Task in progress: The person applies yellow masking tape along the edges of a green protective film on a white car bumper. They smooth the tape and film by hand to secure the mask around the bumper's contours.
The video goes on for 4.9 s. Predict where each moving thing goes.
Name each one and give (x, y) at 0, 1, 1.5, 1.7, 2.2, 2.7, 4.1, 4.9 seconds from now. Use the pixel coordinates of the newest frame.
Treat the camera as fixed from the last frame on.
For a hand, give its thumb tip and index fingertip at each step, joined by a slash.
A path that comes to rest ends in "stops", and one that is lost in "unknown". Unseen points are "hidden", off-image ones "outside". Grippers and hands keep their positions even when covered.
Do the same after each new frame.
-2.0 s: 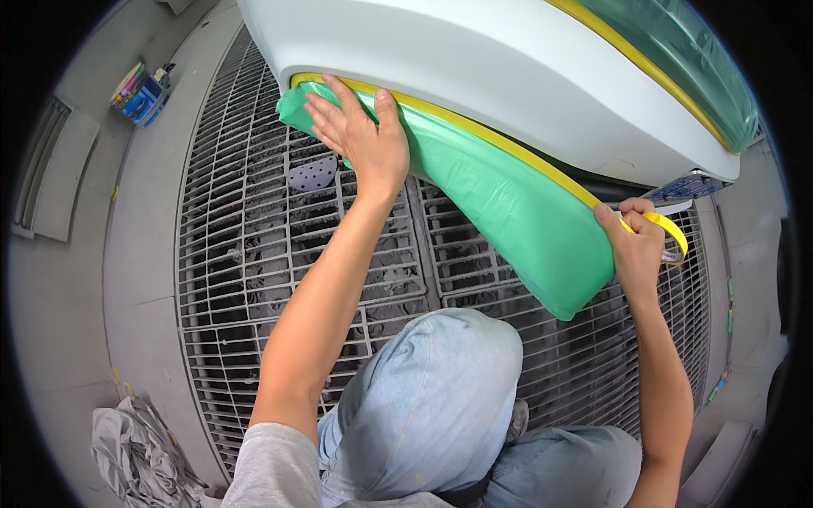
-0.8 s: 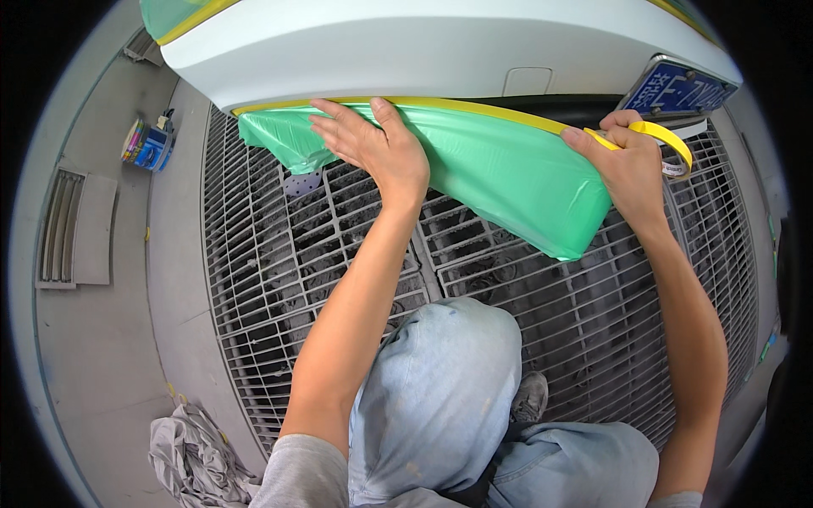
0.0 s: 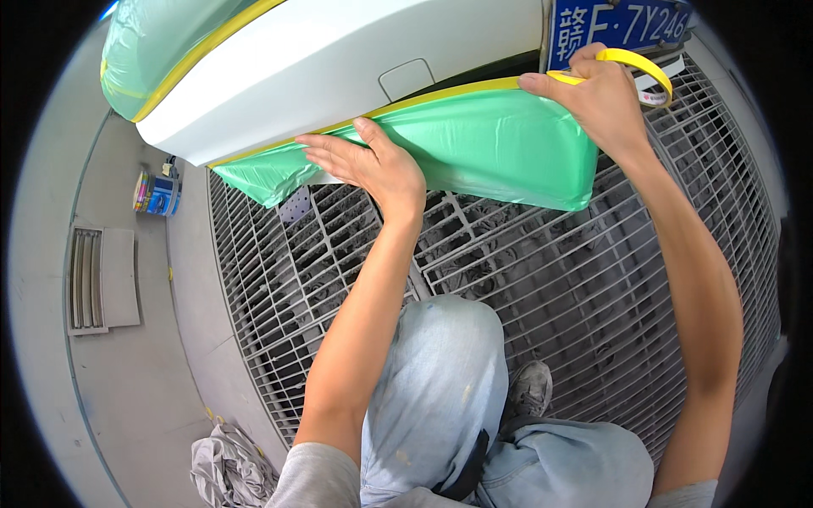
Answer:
yellow masking tape roll: (638, 76) (629, 61) (637, 72) (619, 59) (615, 59) (640, 53) (646, 58) (680, 75)
green masking film roll with yellow end: (579, 145) (565, 133) (564, 136) (567, 136) (563, 141) (596, 136) (595, 138) (648, 120)
green masking film sheet with yellow edge: (445, 146) (452, 128) (463, 125) (471, 125) (488, 125) (511, 127) (432, 121) (554, 96)
left hand: (357, 118)/(297, 142) (415, 172)/(415, 121) (418, 171)/(429, 116) (435, 165)/(451, 108) (458, 155)/(475, 98) (473, 142)/(486, 92) (517, 135)/(524, 86) (491, 156)/(512, 87)
right hand: (525, 85)/(581, 104) (513, 63)/(561, 64) (513, 69)/(562, 72) (508, 67)/(563, 73) (500, 68)/(560, 83) (534, 68)/(590, 73) (551, 69)/(598, 81) (608, 75)/(639, 68)

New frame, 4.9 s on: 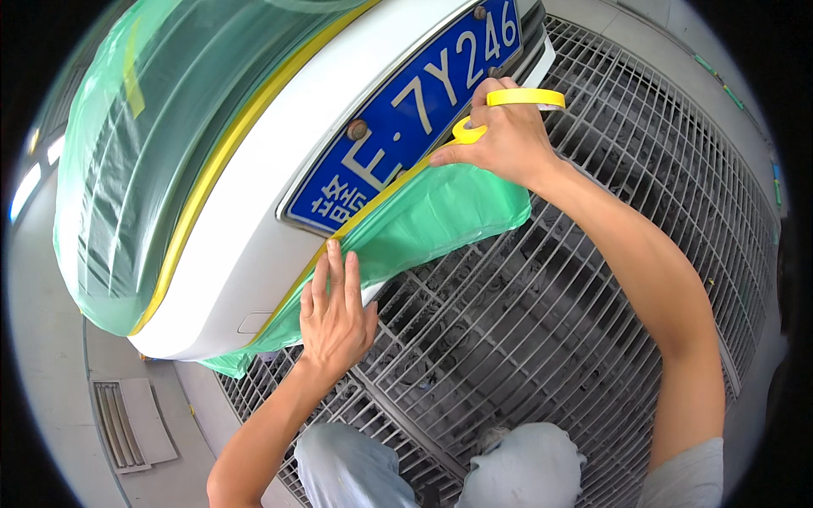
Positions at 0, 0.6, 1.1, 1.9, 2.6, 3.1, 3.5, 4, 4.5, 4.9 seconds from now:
yellow masking tape roll: (526, 99) (612, 44) (581, 46) (575, 18) outside outside outside outside outside outside
green masking film roll with yellow end: (503, 185) (593, 97) (558, 79) (583, 44) (598, 27) (573, 20) (575, 27) (574, 22) (571, 21) (566, 12)
green masking film sheet with yellow edge: (387, 235) (460, 169) (497, 91) (553, 67) (562, 54) (547, 54) (548, 50) (549, 46) (548, 45) (548, 36)
left hand: (363, 307)/(344, 255) (359, 325)/(335, 275) (489, 229)/(473, 212) (494, 88)/(498, 101) (493, 59)/(458, 74) (486, 47)/(452, 80) (491, 44)/(455, 76) (485, 43)/(462, 69) (492, 35)/(466, 70) (493, 34)/(474, 66)
right hand: (438, 169)/(479, 123) (545, 68)/(574, 59) (521, 70)/(542, 64) (580, 50)/(575, 37) (608, 41)/(601, 21) (558, 9)/(558, 8) (568, 23)/(564, 12) (565, 15)/(561, 7) (556, 9)/(556, 6) outside

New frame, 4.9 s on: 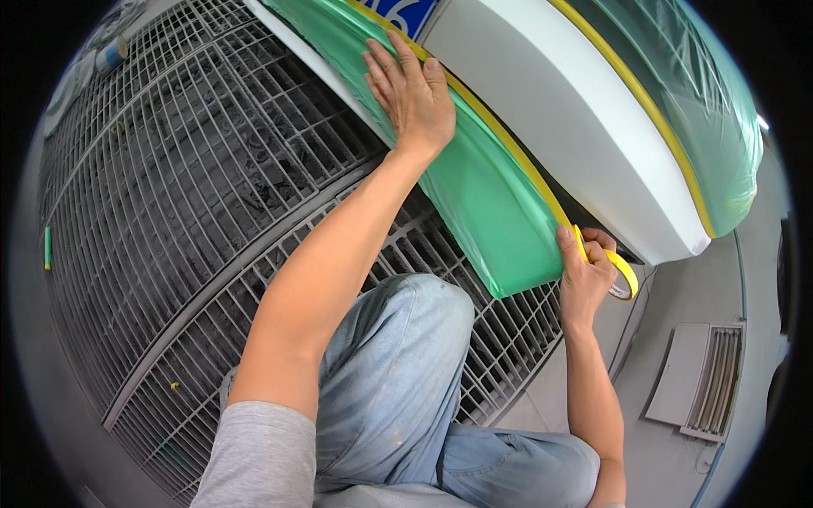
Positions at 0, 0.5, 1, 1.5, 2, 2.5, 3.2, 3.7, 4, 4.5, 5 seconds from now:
yellow masking tape roll: (620, 274) (630, 283) (624, 289) (615, 296) (618, 298) (633, 283) (658, 294) (656, 288) (662, 304) (648, 295) (620, 287)
green masking film roll with yellow end: (540, 269) (566, 278) (577, 291) (563, 293) (562, 295) (590, 281) (623, 304) (631, 317) (639, 325) (628, 325) (611, 308)
green masking film sheet with yellow edge: (470, 178) (508, 205) (502, 202) (463, 170) (472, 172) (507, 206) (572, 242) (582, 259) (598, 262) (599, 260) (594, 249)
left hand: (439, 61)/(386, 33) (512, 141)/(456, 77) (491, 126)/(436, 71) (409, 57)/(372, 47) (435, 69)/(398, 49) (523, 169)/(489, 83) (579, 203)/(652, 181) (628, 239)/(673, 247) (623, 241)/(671, 252) (640, 248)/(674, 257) (642, 248)/(668, 256)
right hand: (559, 231)/(568, 258) (570, 233)/(580, 259) (564, 239)/(575, 261) (554, 255)/(569, 278) (555, 259)/(572, 282) (577, 232)/(590, 258) (612, 246)/(621, 270) (611, 257)/(628, 271) (633, 267)/(637, 284) (629, 255)/(625, 278) (613, 250)/(599, 266)

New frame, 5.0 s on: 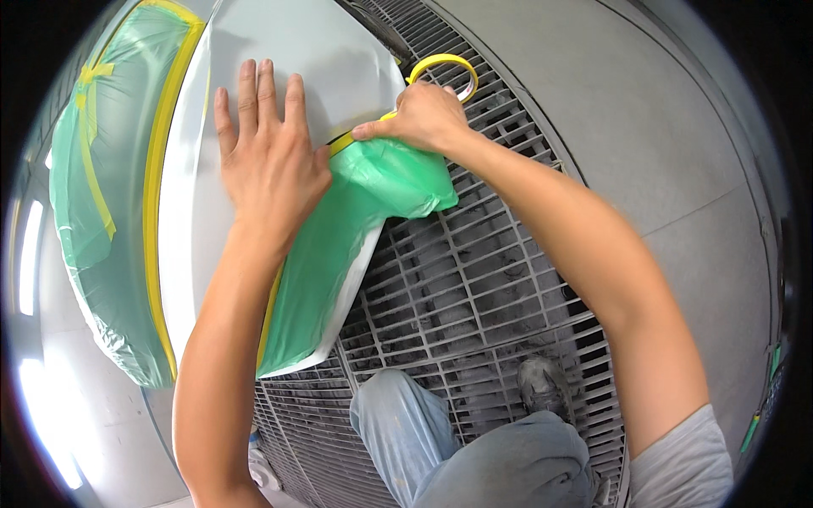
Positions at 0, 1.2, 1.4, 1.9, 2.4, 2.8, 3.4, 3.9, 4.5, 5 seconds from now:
yellow masking tape roll: (443, 79) (446, 81) (436, 78) (467, 92) (467, 85) (482, 93) (671, 116) (541, 226) (533, 198) (527, 176)
green masking film roll with yellow end: (429, 169) (440, 173) (441, 172) (424, 170) (430, 170) (431, 173) (628, 140) stops
green masking film sheet with yellow edge: (324, 248) (342, 226) (341, 229) (348, 227) (354, 233) (316, 264) (323, 251) (348, 250) (349, 289) (361, 277)
left hand: (309, 139)/(296, 77) (357, 115)/(338, 60) (360, 116)/(339, 60) (362, 119)/(342, 58) (386, 137)/(387, 123) (388, 138)/(387, 142) (412, 153)/(414, 153) (501, 249)/(505, 235) (283, 343)/(300, 340) (350, 370)/(352, 366)
right hand: (358, 145)/(413, 128) (383, 129)/(417, 120) (382, 128)/(410, 118) (406, 110)/(430, 115) (406, 115)/(431, 122) (415, 123)/(441, 126) (622, 121)/(644, 128) (508, 188)/(503, 220) (525, 209)/(528, 204) (521, 215)/(526, 208)

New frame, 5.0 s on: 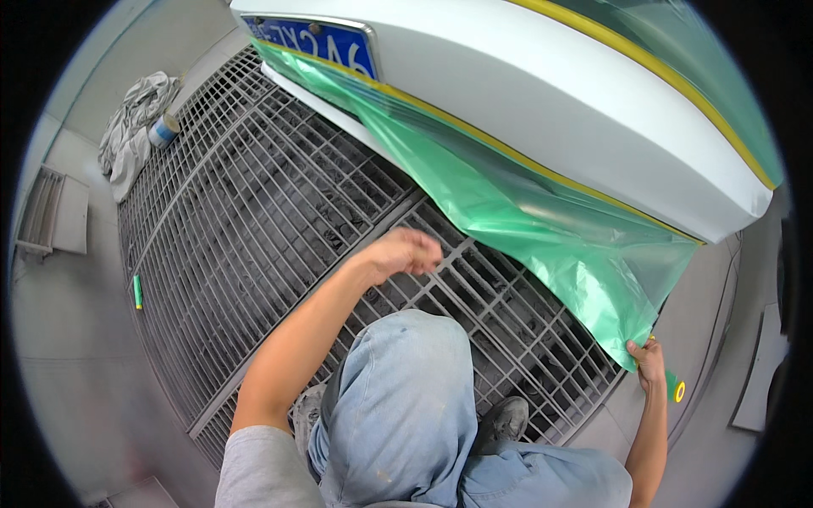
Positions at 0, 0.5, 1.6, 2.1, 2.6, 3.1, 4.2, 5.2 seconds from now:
yellow masking tape roll: (652, 339) (661, 342) (696, 290) (630, 297) (634, 278) (635, 280) (639, 288) (638, 268)
green masking film sheet with yellow edge: (495, 197) (478, 180) (558, 186) (577, 207) (567, 202) (549, 195) (584, 208) (544, 192)
left hand: (438, 244)/(436, 241) (345, 110)/(352, 118) (297, 113)/(309, 111) (376, 149)/(397, 156) (413, 172)/(425, 169) (443, 184)/(441, 185) (423, 189)/(429, 187) (467, 192)/(459, 190)
right hand: (627, 343)/(626, 341) (635, 345)/(636, 345) (718, 290)/(716, 277) (677, 274)/(654, 261) (661, 246)/(655, 246) (656, 252)/(652, 254) (678, 269)/(660, 256) (652, 234)/(654, 235)

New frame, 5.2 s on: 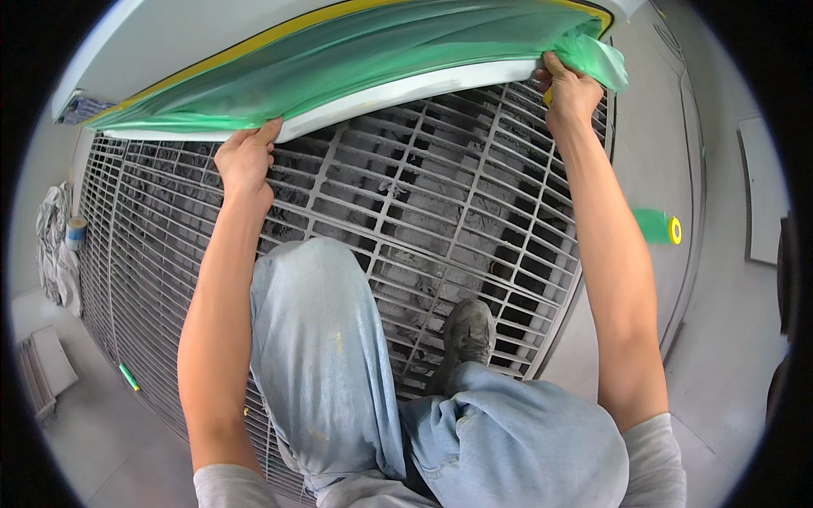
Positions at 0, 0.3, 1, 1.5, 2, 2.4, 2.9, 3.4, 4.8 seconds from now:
yellow masking tape roll: (549, 97) (549, 98) (554, 95) (573, 107) (566, 121) (573, 90) (552, 88) (549, 87) hidden
green masking film sheet with yellow edge: (362, 66) (351, 58) (378, 54) (385, 50) (317, 65) (311, 68) (332, 71) (328, 64) (346, 54)
left hand: (277, 118)/(274, 121) (276, 112)/(270, 117) (271, 122)/(260, 125) (270, 143)/(267, 118) (260, 137)/(252, 132) (223, 117)/(225, 121) (226, 122)/(235, 128) (235, 122)/(239, 132) (298, 107)/(292, 113)
right hand: (545, 51)/(550, 52) (545, 47)/(551, 47) (547, 56)/(564, 59) (556, 56)/(567, 69) (557, 59)/(560, 86) (498, 80)/(512, 62) (491, 91)/(488, 50) (486, 96)/(485, 48) (484, 76)/(500, 84)

